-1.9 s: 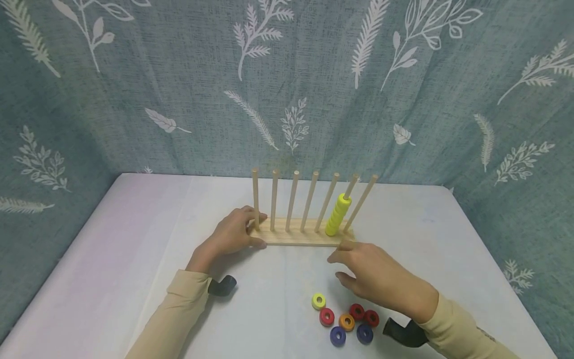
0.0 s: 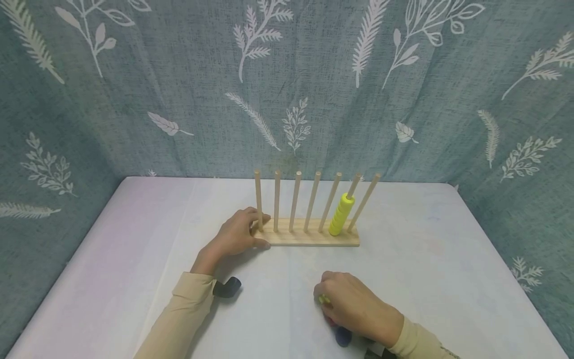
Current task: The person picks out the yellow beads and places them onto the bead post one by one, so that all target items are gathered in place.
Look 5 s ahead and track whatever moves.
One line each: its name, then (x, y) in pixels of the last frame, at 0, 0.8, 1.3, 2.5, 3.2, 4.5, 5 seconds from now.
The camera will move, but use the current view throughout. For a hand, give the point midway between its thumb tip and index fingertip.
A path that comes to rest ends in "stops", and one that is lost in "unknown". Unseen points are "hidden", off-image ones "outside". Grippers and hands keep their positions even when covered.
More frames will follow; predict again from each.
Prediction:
yellow ring bead: (324, 299) (344, 280) (356, 268) (371, 242) (374, 223) (372, 177) (365, 174)
right hand: (317, 303) (331, 279) (341, 268) (355, 245) (358, 227) (358, 182) (351, 177)

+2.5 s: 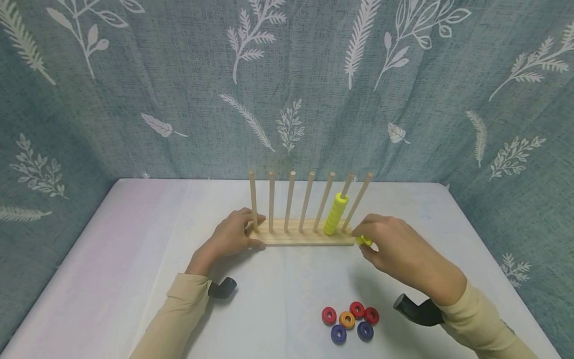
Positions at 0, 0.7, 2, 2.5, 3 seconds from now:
yellow ring bead: (364, 240) (367, 221) (364, 176) (358, 173) (352, 174)
right hand: (349, 243) (352, 226) (351, 181) (344, 176) (339, 177)

